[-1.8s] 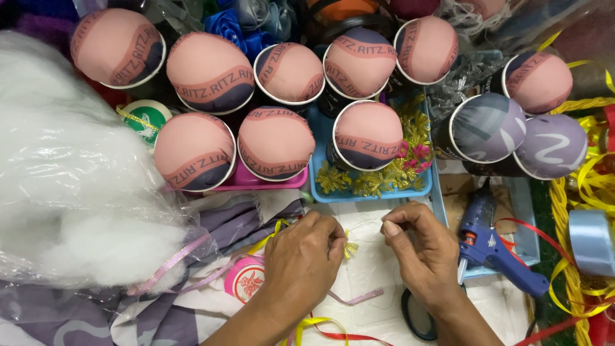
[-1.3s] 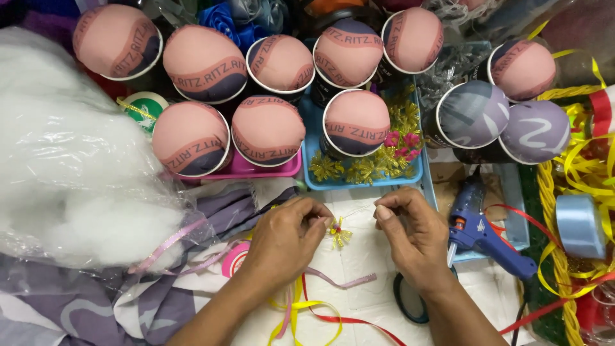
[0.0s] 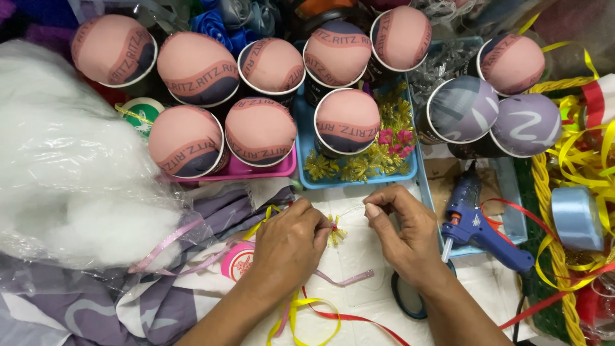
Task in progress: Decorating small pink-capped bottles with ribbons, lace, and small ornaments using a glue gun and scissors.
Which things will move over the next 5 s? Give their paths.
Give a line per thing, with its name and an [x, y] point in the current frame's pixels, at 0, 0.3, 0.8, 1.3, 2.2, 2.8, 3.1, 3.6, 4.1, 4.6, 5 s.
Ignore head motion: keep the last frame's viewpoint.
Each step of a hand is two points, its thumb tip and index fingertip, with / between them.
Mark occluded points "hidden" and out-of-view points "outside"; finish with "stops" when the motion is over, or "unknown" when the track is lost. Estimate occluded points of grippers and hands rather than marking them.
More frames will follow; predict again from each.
right hand: [371, 206]/[369, 207] [370, 206]/[367, 207] [368, 205]/[366, 205] [370, 205]/[368, 207] [366, 206]/[364, 206] [365, 206]/[363, 208] [365, 206]/[364, 208] [366, 202]/[363, 202] [366, 202]/[359, 198] [361, 205]/[355, 203] [361, 204]/[355, 202]

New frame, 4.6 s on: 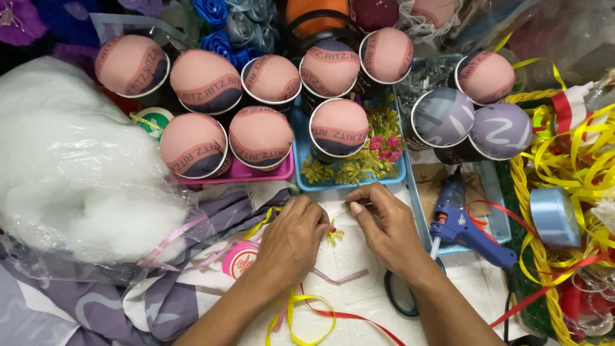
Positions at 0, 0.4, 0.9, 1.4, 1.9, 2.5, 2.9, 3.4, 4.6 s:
small gold ribbon flower ornament: [333, 234] [335, 239] [328, 216] [305, 227] [314, 238] [289, 232] outside [295, 284] [332, 164]
left hand: [328, 224]/[321, 226] [325, 227]/[321, 232] [310, 210]/[311, 213] [280, 227]/[283, 226] [291, 233]/[295, 233] [264, 231]/[266, 231] outside/[4, 257] [272, 272]/[274, 273] [326, 179]/[319, 188]
right hand: [354, 204]/[348, 203] [354, 203]/[348, 202] [361, 202]/[355, 200] [363, 202]/[356, 202] [382, 207]/[371, 197] [347, 225]/[345, 231] [379, 205]/[374, 212] [438, 221]/[440, 186] [339, 162]/[351, 183]

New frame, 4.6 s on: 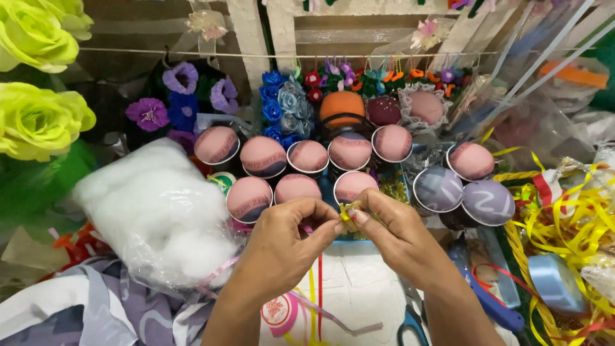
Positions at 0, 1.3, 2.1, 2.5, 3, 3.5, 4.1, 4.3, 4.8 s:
small gold ribbon flower ornament: [348, 213] [345, 216] [347, 224] [347, 228] [349, 224] [351, 226] [353, 223] [352, 223] [346, 218]
left hand: [343, 223]/[339, 230] [343, 216]/[346, 218] [348, 221]/[344, 225] [349, 225]/[344, 229] [347, 220]/[344, 227] [351, 222]/[348, 228] [348, 215]/[355, 219] [344, 214]/[349, 216] [338, 209]/[339, 217]
right hand: [353, 213]/[362, 229] [350, 225]/[355, 236] [356, 213]/[354, 223] [356, 218]/[361, 230] [361, 216]/[362, 226] [355, 210]/[361, 225] [359, 207]/[359, 217] [357, 207]/[359, 217] [348, 215]/[350, 224]

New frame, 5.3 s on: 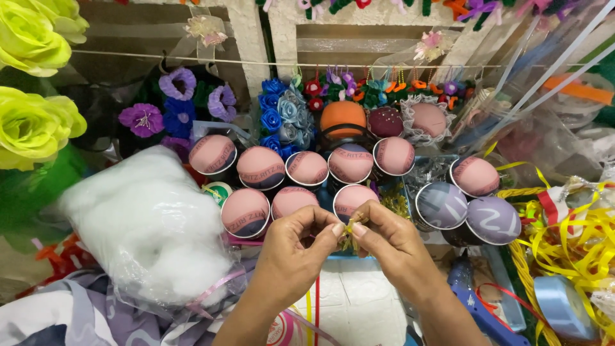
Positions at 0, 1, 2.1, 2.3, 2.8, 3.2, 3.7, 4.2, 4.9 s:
small gold ribbon flower ornament: [349, 235] [350, 227] [354, 224] [351, 219] [359, 215] [361, 213] [353, 221] stops
left hand: [339, 226]/[342, 233] [341, 232]/[341, 244] [345, 237]/[348, 238] [341, 231]/[345, 231] [341, 224]/[348, 219] [342, 224]/[350, 221] [331, 219]/[339, 222] [329, 222]/[338, 224] [345, 231]/[346, 229]
right hand: [354, 226]/[351, 235] [354, 226]/[354, 237] [357, 222]/[355, 231] [356, 226]/[348, 224] [346, 233]/[344, 233] [351, 230]/[349, 234] [358, 241]/[359, 248] [362, 249]/[358, 252] [353, 238]/[356, 245]

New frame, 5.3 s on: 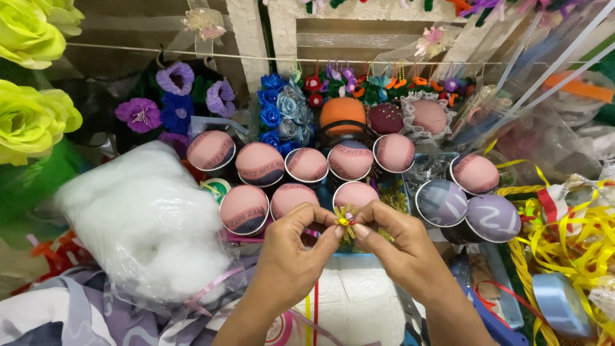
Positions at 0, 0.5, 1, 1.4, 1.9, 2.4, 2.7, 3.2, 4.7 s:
small gold ribbon flower ornament: [346, 221] [352, 232] [351, 232] [349, 230] [359, 233] [355, 227] [349, 222] [368, 236] [334, 228]
left hand: [340, 228]/[342, 229] [345, 238]/[348, 240] [352, 244]/[349, 234] [352, 234]/[348, 230] [349, 232]/[353, 229] [367, 269]/[346, 200] [352, 236]/[348, 222] [357, 235]/[360, 233] [325, 225]/[327, 229]
right hand: [357, 228]/[356, 234] [360, 230]/[363, 241] [359, 230]/[359, 238] [367, 228]/[357, 225] [376, 221]/[360, 232] [370, 228]/[372, 240] [364, 230]/[369, 242] [373, 220]/[366, 237] outside/[481, 344]

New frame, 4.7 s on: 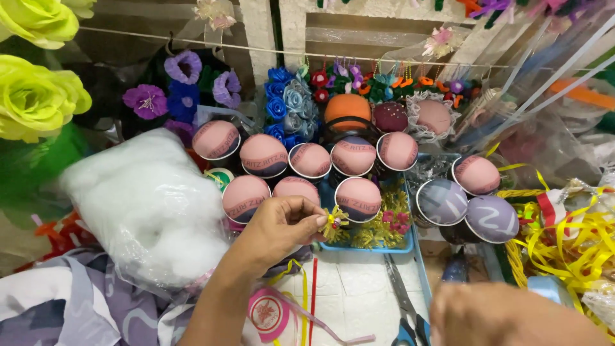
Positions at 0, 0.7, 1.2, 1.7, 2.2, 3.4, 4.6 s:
small gold ribbon flower ornament: [334, 223] [335, 227] [341, 227] [335, 232] [356, 253] [367, 251] [357, 244]
black paper cup with pink fabric dome: [357, 201] [357, 201] [357, 201] [352, 199] [359, 230] [357, 251] [352, 253]
left hand: [325, 219]/[327, 224] [322, 228]/[328, 216] [332, 232]/[337, 231] [326, 236]/[328, 229] [343, 249]/[354, 245] [363, 259]/[362, 246] [352, 252]/[348, 237]
right hand: outside/[473, 343] outside [402, 224]/[396, 204] [341, 219]/[355, 174] [363, 221]/[357, 186] [364, 208]/[344, 208] [354, 210]/[338, 216]

